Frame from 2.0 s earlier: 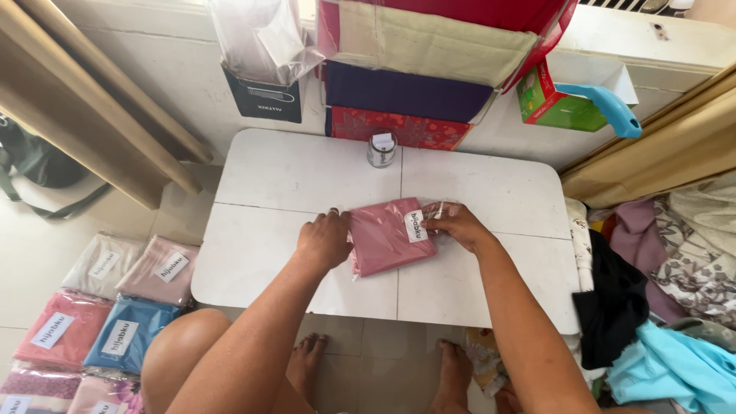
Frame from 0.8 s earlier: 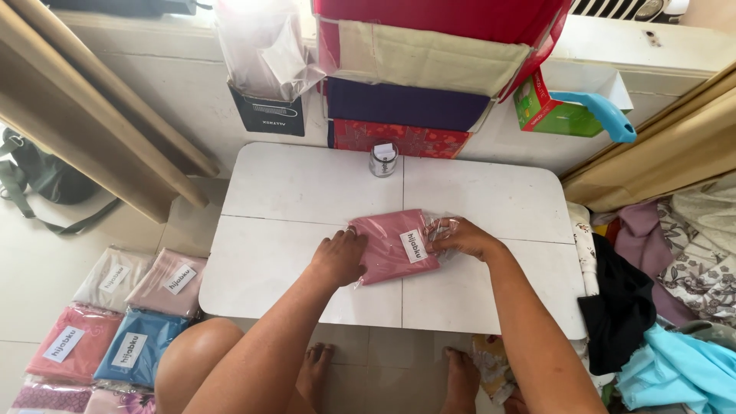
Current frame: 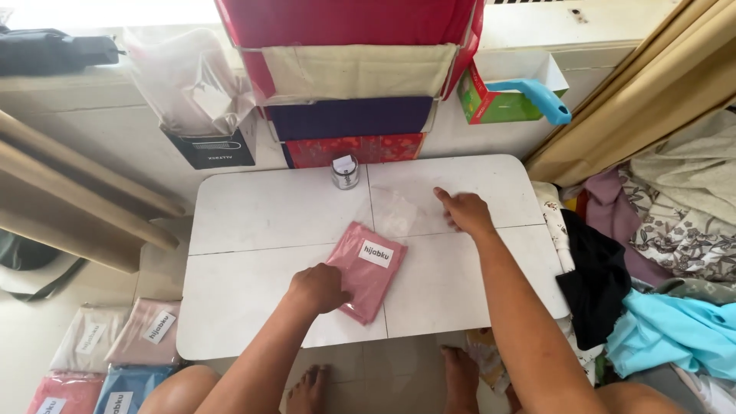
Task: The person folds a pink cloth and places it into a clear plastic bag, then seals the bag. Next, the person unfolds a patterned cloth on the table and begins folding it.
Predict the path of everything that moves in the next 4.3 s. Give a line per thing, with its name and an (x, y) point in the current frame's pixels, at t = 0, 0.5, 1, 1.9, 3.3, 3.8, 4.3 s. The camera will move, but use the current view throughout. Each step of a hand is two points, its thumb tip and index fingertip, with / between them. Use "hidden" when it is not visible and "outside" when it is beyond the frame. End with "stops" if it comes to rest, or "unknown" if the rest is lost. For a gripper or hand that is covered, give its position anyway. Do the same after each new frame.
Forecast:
pink cloth in clear plastic bag: (366, 270) (364, 273) (378, 213) (377, 258) (385, 255) (353, 252) (354, 277)
left hand: (348, 294)/(338, 283) (355, 251)/(336, 240) (353, 215)/(352, 203) (345, 237)/(348, 242) (366, 280)/(360, 252) (328, 236)/(323, 240) (351, 263)/(345, 235)
right hand: (431, 192)/(441, 206) (390, 249)/(397, 243) (409, 212)/(403, 196) (418, 223)/(410, 225) (411, 264)/(411, 235) (373, 226)/(376, 232) (352, 255)/(353, 227)

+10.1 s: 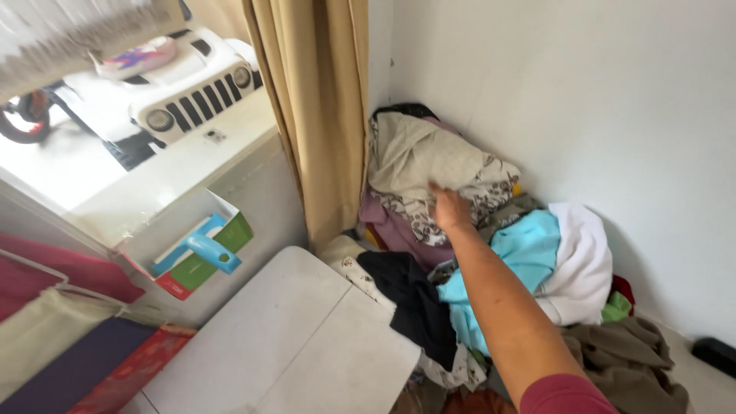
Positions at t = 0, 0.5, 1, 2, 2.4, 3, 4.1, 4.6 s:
beige floral patterned cloth: (435, 170) (429, 176) (392, 264) outside outside outside outside outside
right hand: (427, 207)/(430, 187) (438, 202)/(435, 200) (382, 190)/(372, 183) outside/(185, 413) outside outside outside outside

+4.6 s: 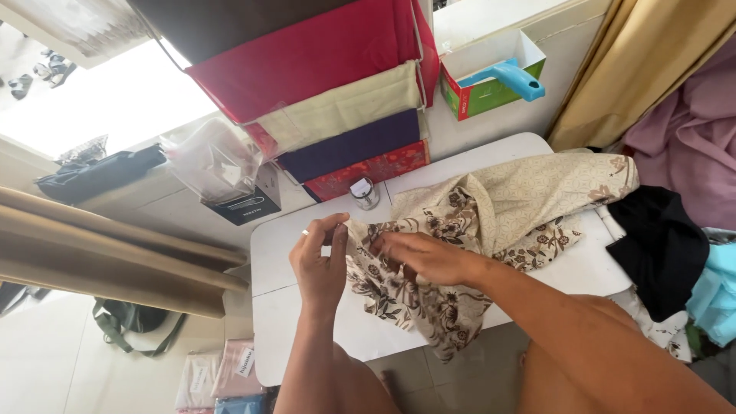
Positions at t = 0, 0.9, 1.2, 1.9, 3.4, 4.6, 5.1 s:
beige floral patterned cloth: (454, 239) (447, 251) (448, 258) (421, 254) (473, 274) (429, 286) (432, 280)
left hand: (339, 225)/(345, 218) (349, 223)/(354, 230) (396, 254)/(381, 243) (310, 238)/(316, 269) (265, 269)/(270, 277) (383, 267)/(384, 239) (344, 227)/(341, 222)
right hand: (386, 251)/(374, 250) (397, 223)/(387, 211) (400, 224)/(390, 202) (407, 277)/(420, 282) (687, 214)/(705, 221) (417, 252)/(405, 241) (436, 225)/(426, 223)

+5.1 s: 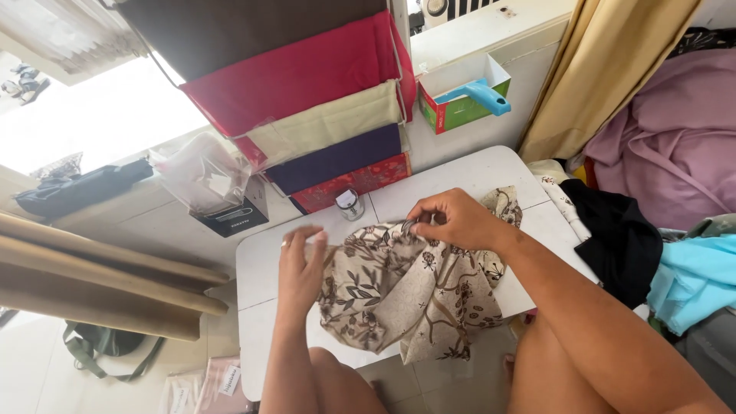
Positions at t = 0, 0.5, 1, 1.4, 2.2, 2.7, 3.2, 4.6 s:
beige floral patterned cloth: (414, 282) (419, 288) (422, 289) (420, 292) (412, 283) (396, 274) (398, 265) (410, 287)
left hand: (329, 234)/(326, 230) (388, 235)/(385, 243) (397, 253)/(400, 248) (382, 229)/(385, 228) (365, 236)/(366, 232) (298, 221)/(301, 225) (307, 225)/(312, 223) (371, 247)/(375, 231)
right hand: (416, 230)/(407, 228) (406, 244)/(398, 212) (408, 245)/(409, 239) (406, 280)/(409, 258) (426, 259)/(418, 243) (442, 218)/(440, 216) (462, 157)/(458, 153) (401, 226)/(401, 220)

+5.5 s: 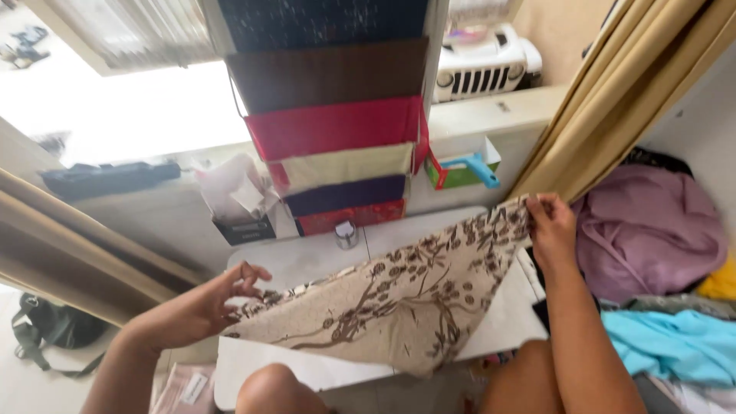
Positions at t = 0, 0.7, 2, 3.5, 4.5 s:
beige floral patterned cloth: (397, 301) (394, 307) (383, 306) (374, 305) (322, 314)
left hand: (230, 321)/(251, 299) (376, 303)/(364, 262) (293, 303)/(301, 292) (267, 353)/(282, 336) (155, 280)/(153, 276)
right hand: (531, 198)/(538, 203) (378, 274)/(380, 270) (345, 310)/(360, 280) (350, 341)/(350, 321) (409, 274)/(415, 264)

